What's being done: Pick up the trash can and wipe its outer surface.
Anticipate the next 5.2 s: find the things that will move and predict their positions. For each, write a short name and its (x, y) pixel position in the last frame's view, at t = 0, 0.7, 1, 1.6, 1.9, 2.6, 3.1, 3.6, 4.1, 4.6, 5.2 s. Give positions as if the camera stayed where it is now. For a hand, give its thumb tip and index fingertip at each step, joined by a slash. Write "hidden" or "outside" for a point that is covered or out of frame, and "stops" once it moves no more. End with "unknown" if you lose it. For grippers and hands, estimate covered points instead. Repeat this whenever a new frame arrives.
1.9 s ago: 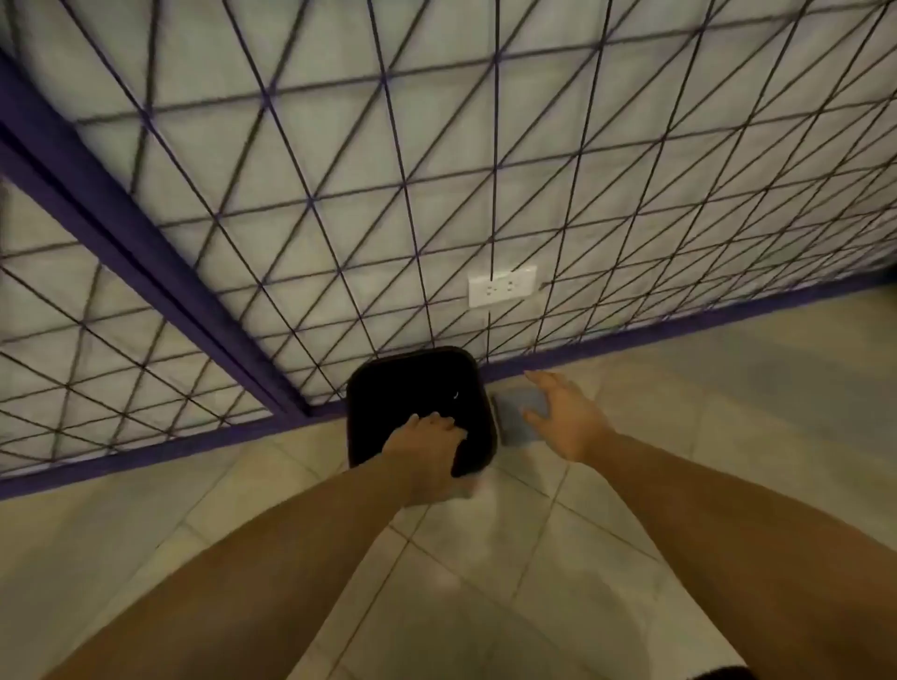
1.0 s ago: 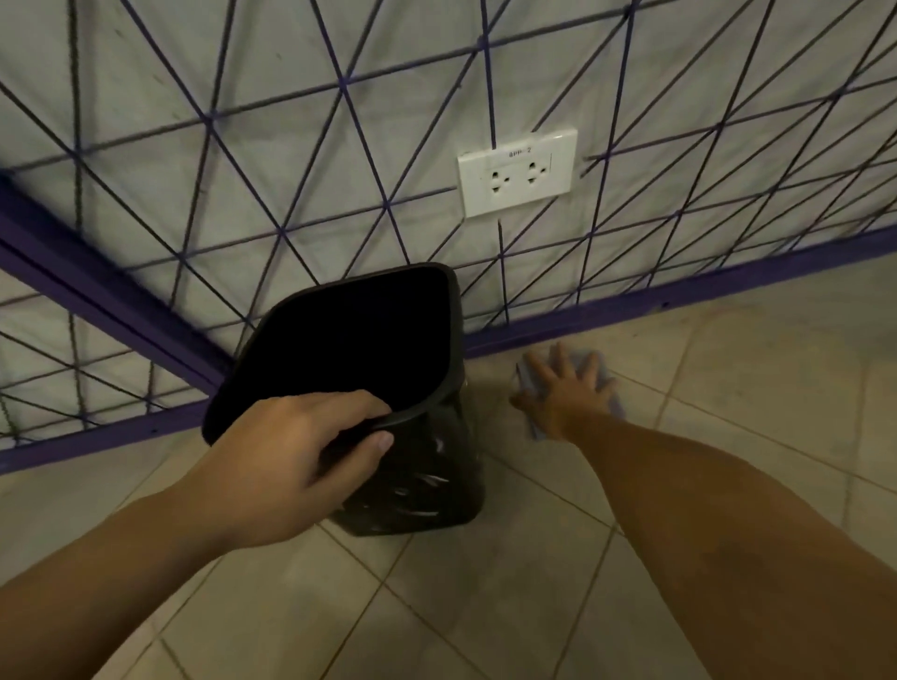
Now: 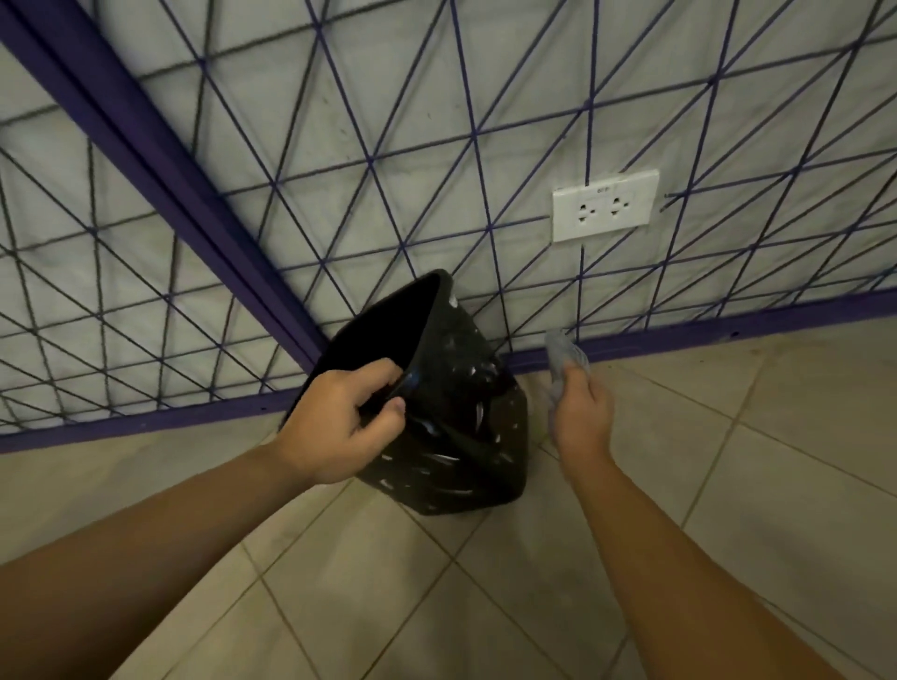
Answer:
black plastic trash can: (428, 395) (369, 404) (368, 398) (371, 399) (375, 399) (382, 397) (383, 394) (379, 395) (385, 392) (394, 392) (393, 388)
gray cleaning cloth: (563, 365) (406, 351) (387, 365) (406, 364) (403, 375) (425, 374) (433, 383) (449, 386) (468, 388) (488, 417) (490, 407)
left hand: (406, 393)/(399, 403) (356, 377)/(358, 417) (344, 364)/(351, 412) (365, 376)/(354, 420) (373, 377)/(366, 421) (398, 377)/(386, 425) (405, 375)/(393, 422) (420, 395)/(407, 437) (435, 406)/(420, 440) (456, 410)/(439, 437) (459, 410)/(442, 442)
right hand: (566, 357)/(552, 351) (388, 353)/(405, 314) (355, 394)/(383, 337) (379, 384)/(401, 337) (375, 402)/(398, 348) (408, 401)/(425, 350) (411, 412)/(432, 363) (424, 414)/(448, 367) (452, 418)/(471, 379) (473, 442)/(487, 397) (478, 428)/(492, 392)

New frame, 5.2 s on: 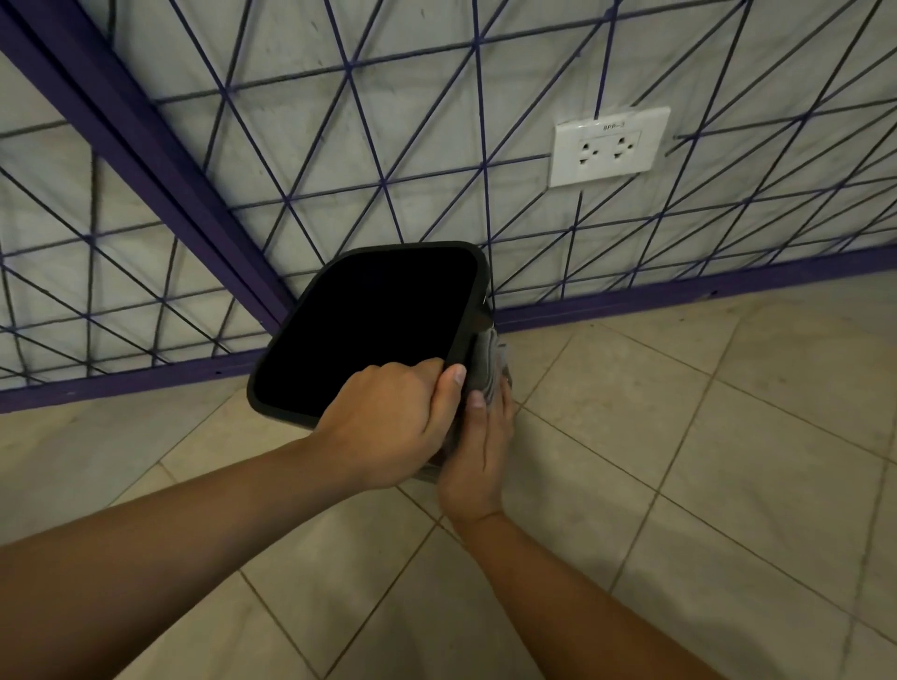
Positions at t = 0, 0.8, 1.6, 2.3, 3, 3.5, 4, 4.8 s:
gray cleaning cloth: (488, 365) (481, 370) (479, 368) (485, 400) (478, 397) (475, 395) (491, 394) (481, 409)
left hand: (463, 367)/(443, 403) (454, 367)/(439, 403) (456, 373)/(438, 408) (457, 376)/(428, 405) (452, 382)/(419, 407) (443, 372)/(411, 401) (456, 378)/(422, 409) (455, 375)/(423, 405)
right hand: (478, 388)/(487, 349) (465, 392)/(478, 351) (460, 399)/(473, 356) (463, 424)/(476, 379) (454, 423)/(472, 383) (451, 423)/(473, 377) (471, 418)/(487, 376) (458, 435)/(475, 393)

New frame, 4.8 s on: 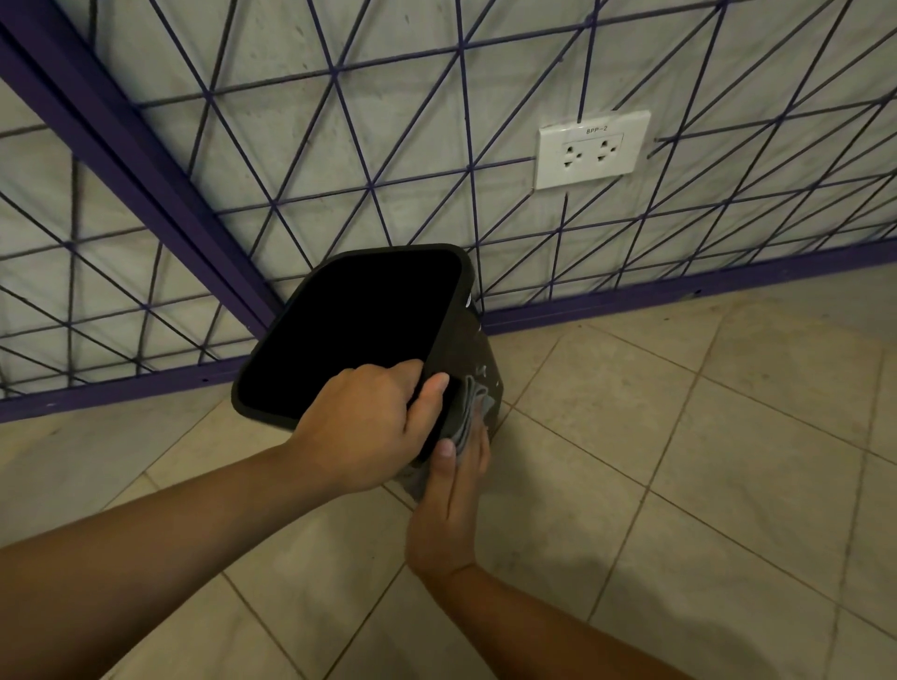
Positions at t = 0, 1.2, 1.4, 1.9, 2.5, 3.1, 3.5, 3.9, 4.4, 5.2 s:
black plastic trash can: (371, 351) (406, 350) stops
gray cleaning cloth: (472, 409) (495, 430) (490, 436) (500, 422) (498, 415) (498, 407) (503, 408) (496, 421) (493, 407) (479, 452)
left hand: (445, 376)/(414, 407) (501, 411)/(464, 423) (502, 409)/(462, 442) (502, 415)/(461, 439) (502, 415)/(462, 438) (498, 406)/(473, 444) (498, 404)/(466, 444) (497, 408)/(468, 439) (492, 399)/(470, 437) (493, 404)/(462, 438)
right hand: (449, 436)/(466, 394) (464, 439)/(441, 448) (462, 439)/(441, 450) (484, 425)/(457, 419) (474, 425)/(453, 417) (472, 419)/(463, 404) (489, 413)/(467, 402) (467, 427)/(469, 416) (465, 420)/(469, 399) (461, 457)/(464, 434)

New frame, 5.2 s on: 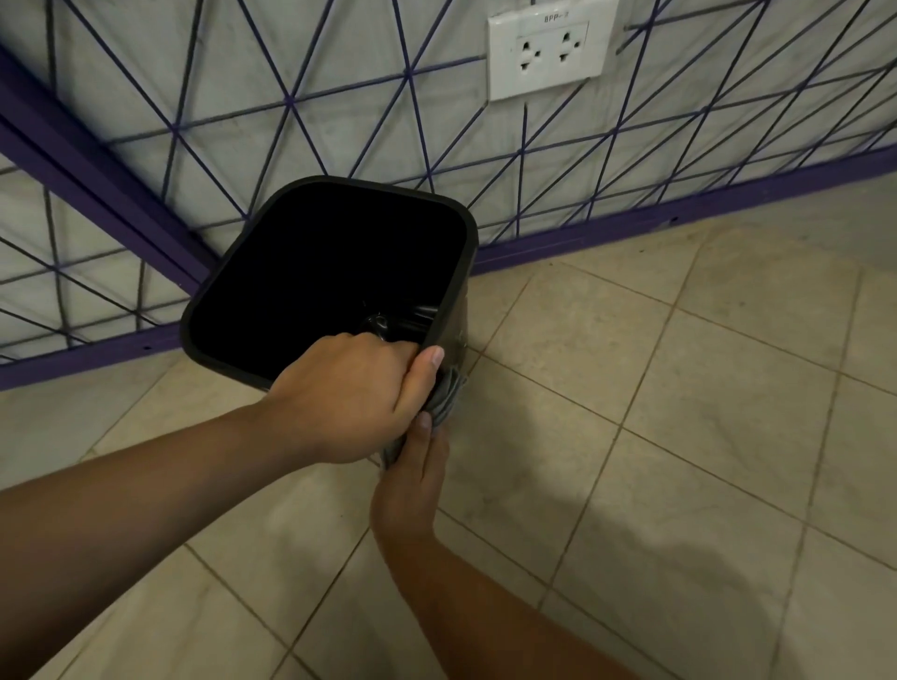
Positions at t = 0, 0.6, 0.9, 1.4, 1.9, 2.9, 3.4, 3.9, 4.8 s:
gray cleaning cloth: (440, 402) (450, 395) (456, 383) (462, 374) (465, 366) (464, 373) (460, 371) (468, 363) (464, 374)
right hand: (416, 409)/(427, 385) (449, 389)/(427, 376) (447, 381)/(422, 370) (450, 376)/(416, 367) (441, 371)/(411, 361) (442, 383)/(416, 374) (438, 370)/(413, 365) stops

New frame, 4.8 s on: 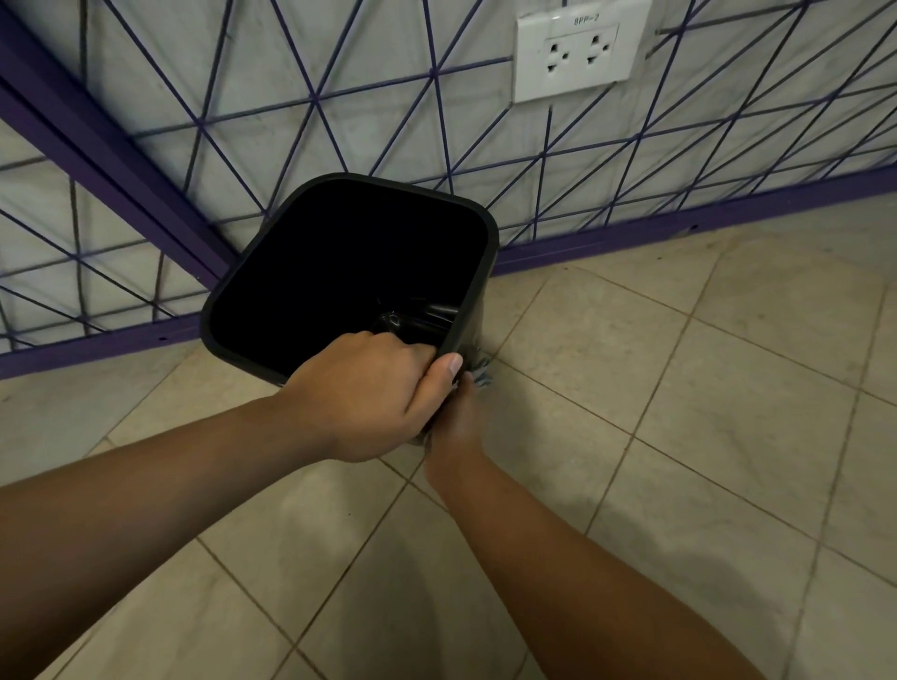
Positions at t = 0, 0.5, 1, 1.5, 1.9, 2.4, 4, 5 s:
gray cleaning cloth: (476, 376) (480, 363) (489, 310) (494, 313) (492, 318) (496, 301) (492, 318) (493, 325)
right hand: (455, 370)/(432, 367) (462, 361)/(433, 362) (489, 295)/(448, 309) (476, 309)/(458, 312) (483, 314)/(451, 315) (483, 309)/(451, 308) (485, 322)/(440, 320) (464, 324)/(448, 324)

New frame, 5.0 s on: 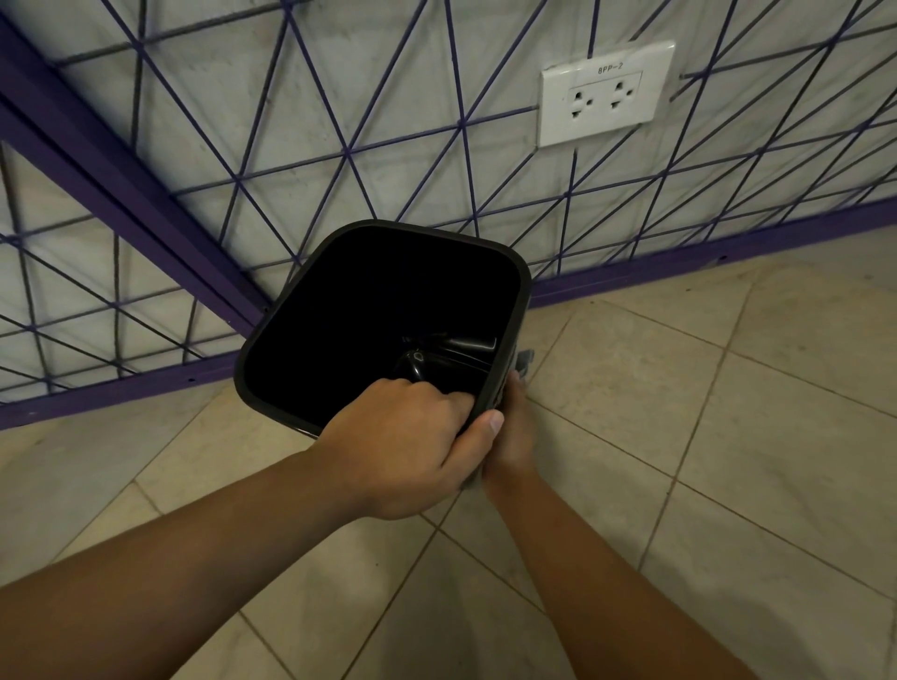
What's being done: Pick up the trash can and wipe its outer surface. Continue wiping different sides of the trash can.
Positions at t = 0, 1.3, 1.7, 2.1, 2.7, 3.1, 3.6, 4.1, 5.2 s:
black plastic trash can: (387, 336) (392, 331) (400, 328) (400, 327) (399, 341) (391, 354) (363, 361) (379, 347) (332, 383)
gray cleaning cloth: (523, 365) (519, 333) (508, 395) (516, 384) (491, 439) (549, 423) (537, 445) (531, 451) (461, 388)
left hand: (504, 409)/(468, 441) (494, 411)/(457, 444) (495, 416)/(457, 445) (494, 416)/(455, 445) (493, 416)/(440, 439) (424, 451)/(409, 448) (427, 437)/(416, 404) (474, 382)/(485, 348) (465, 430)/(434, 452)
right hand: (495, 365)/(474, 362) (507, 337)/(476, 342) (480, 400)/(469, 399) (489, 385)/(471, 385) (475, 434)/(470, 439) (567, 420)/(540, 420) (563, 428)/(536, 427) (548, 434)/(520, 426) (441, 396)/(439, 389)

